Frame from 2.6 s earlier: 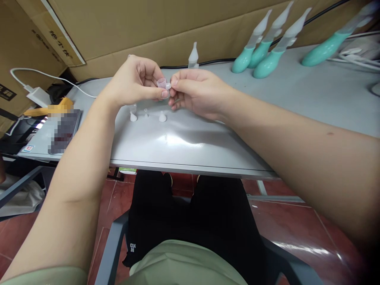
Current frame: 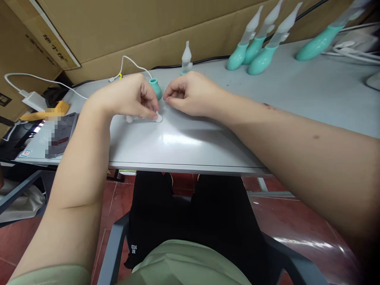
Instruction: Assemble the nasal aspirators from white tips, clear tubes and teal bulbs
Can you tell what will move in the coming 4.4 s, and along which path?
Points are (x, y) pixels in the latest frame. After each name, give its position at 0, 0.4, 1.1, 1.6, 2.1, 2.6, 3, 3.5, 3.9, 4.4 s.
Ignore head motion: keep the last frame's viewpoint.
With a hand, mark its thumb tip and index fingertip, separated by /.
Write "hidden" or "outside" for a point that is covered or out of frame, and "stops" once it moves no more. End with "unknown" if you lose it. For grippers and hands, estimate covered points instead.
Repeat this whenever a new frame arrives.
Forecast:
white aspirator tip: (159, 117) (160, 92) (162, 74) (163, 78) (162, 79) (163, 72) (162, 74) (163, 82) stops
left hand: (158, 121)/(155, 116) (163, 98)/(155, 93) (174, 87)/(165, 75) (178, 87)/(166, 84) (174, 89)/(165, 84) (182, 80)/(166, 80) (180, 83)/(168, 79) (176, 92)/(161, 89) (169, 92)/(160, 91) (172, 92)/(160, 90)
right hand: (169, 103)/(166, 105) (154, 87)/(163, 93) (148, 81)/(160, 76) (149, 85)/(165, 80) (145, 87)/(166, 78) (151, 79)/(160, 80) (150, 81)/(163, 80) (148, 95)/(169, 80) (150, 93)/(170, 79) (151, 89)/(168, 84)

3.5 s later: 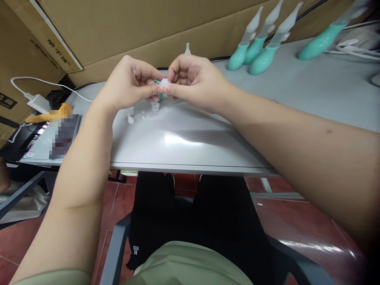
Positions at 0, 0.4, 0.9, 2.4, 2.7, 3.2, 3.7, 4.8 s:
white aspirator tip: (164, 84) (164, 83) (163, 85) (155, 116) stops
teal bulb: hidden hidden hidden (184, 79) (185, 82) (185, 86) (175, 78) (167, 86)
clear plastic tube: (188, 68) (188, 68) (188, 68) (188, 68) (187, 69) (186, 70) (191, 56) (184, 83)
white aspirator tip: (188, 49) (188, 49) (188, 49) (188, 49) (188, 49) (186, 54) (204, 25) (205, 73)
left hand: (177, 93)/(162, 91) (171, 93)/(161, 92) (173, 93)/(161, 91) (152, 117)/(152, 115) (165, 103)/(159, 103) (168, 84)/(161, 91) (178, 71)/(178, 59) (178, 88)/(174, 91)
right hand: (150, 97)/(170, 81) (152, 94)/(171, 81) (152, 90)/(169, 85) (169, 112)/(162, 123) (175, 87)/(168, 98) (178, 68)/(181, 53) (173, 55)/(207, 37) (166, 86)/(184, 86)

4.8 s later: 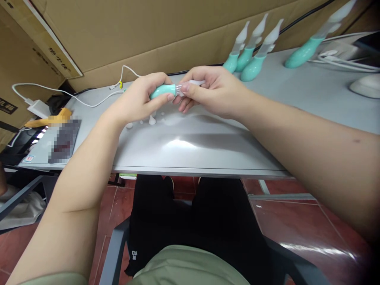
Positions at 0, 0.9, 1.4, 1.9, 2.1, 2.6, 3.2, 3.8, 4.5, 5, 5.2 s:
teal bulb: (163, 93) (164, 94) (175, 68) (178, 95) (176, 94) hidden hidden hidden (177, 103) stops
clear plastic tube: (179, 90) (183, 93) (200, 63) (196, 73) (195, 75) (185, 90) (183, 94) (183, 94) (176, 92) stops
white aspirator tip: (195, 84) (198, 85) (206, 76) (212, 68) (212, 68) (201, 78) (190, 86) (189, 89) (182, 117) stops
left hand: (173, 94)/(169, 97) (181, 102)/(165, 100) (182, 81)/(181, 74) (179, 97)/(178, 91) (174, 98)/(175, 89) (197, 94)/(185, 89) (193, 102)/(182, 101) (185, 102)/(179, 103) (176, 100)/(174, 96) (187, 103)/(175, 95) (186, 99)/(176, 93)
right hand: (162, 93)/(178, 93) (169, 88)/(180, 94) (190, 50)/(203, 68) (181, 69)/(196, 75) (180, 65)/(199, 72) (176, 73)/(194, 77) (170, 84)/(186, 89) (168, 89)/(191, 89) (171, 127)/(180, 120) (170, 101)/(187, 94) (166, 94)/(187, 90)

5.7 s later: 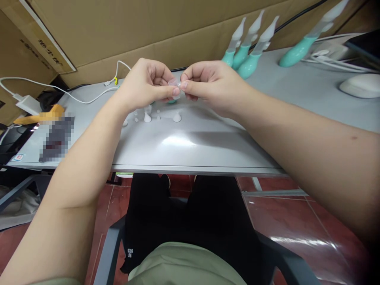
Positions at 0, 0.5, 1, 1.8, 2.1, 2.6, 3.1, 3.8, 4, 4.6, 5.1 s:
clear plastic tube: (175, 86) (176, 88) (176, 88) (175, 89) (172, 88) (175, 102) stops
white aspirator tip: (177, 117) (177, 117) (177, 117) (177, 117) (177, 117) (177, 117) (177, 117) (182, 88) (181, 75) stops
small clear valve: (179, 85) (180, 86) (180, 85) (181, 87) (188, 83) (182, 104) (182, 101) hidden hidden hidden hidden
left hand: (189, 95)/(174, 89) (185, 100)/(179, 90) (188, 98)/(176, 88) (179, 98)/(175, 92) (175, 99)/(171, 94) (172, 108)/(172, 104) (168, 102)/(178, 96) (180, 94)/(174, 93) (180, 88)/(169, 84) (192, 92)/(187, 80) (187, 94)/(174, 86)
right hand: (160, 82)/(183, 89) (163, 97)/(186, 91) (164, 99)/(183, 85) (168, 98)/(184, 90) (173, 90)/(190, 85) (178, 112)/(181, 103) (190, 103)/(181, 102) (180, 77)/(183, 83) (177, 70)/(181, 73) (174, 80)/(180, 72) (176, 79)/(184, 73)

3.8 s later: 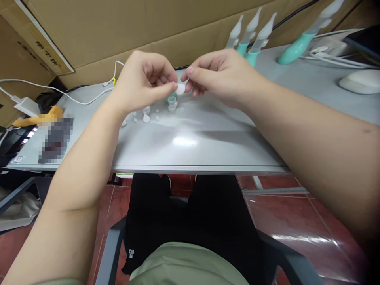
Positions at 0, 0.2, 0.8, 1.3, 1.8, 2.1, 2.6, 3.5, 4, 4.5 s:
white aspirator tip: (181, 87) (179, 74) (178, 74) (178, 75) (178, 74) (179, 77) (178, 78) (174, 112) (174, 116) (174, 115)
left hand: (179, 93)/(173, 92) (179, 87)/(167, 84) (191, 91)/(186, 79) (185, 93)/(173, 85) (192, 88)/(176, 86) (204, 126)/(218, 81) (183, 94)/(175, 87) (164, 115)/(170, 113) (166, 114)/(172, 112) (166, 109)/(172, 108)
right hand: (178, 76)/(182, 82) (175, 70)/(180, 72) (172, 79)/(179, 71) (175, 79)/(183, 72) (167, 78)/(179, 75) (163, 86)/(182, 78) (159, 84)/(187, 75) (181, 114)/(182, 115) (176, 116)/(180, 117) (178, 116)/(177, 118)

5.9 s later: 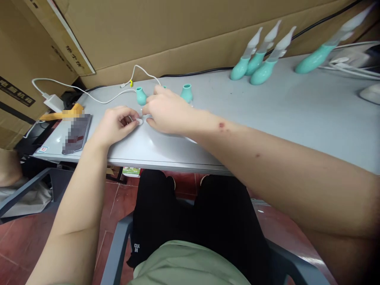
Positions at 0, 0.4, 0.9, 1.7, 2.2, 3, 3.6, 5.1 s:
white aspirator tip: (140, 121) (140, 120) (141, 108) (150, 95) (150, 96) (149, 99) (148, 102) (142, 123)
left hand: (141, 124)/(138, 121) (142, 123)/(133, 123) (147, 113)/(133, 116) (150, 100)/(150, 94) (148, 105)/(149, 96) (146, 102)/(145, 98) (145, 105)/(142, 104) (140, 107)/(138, 103)

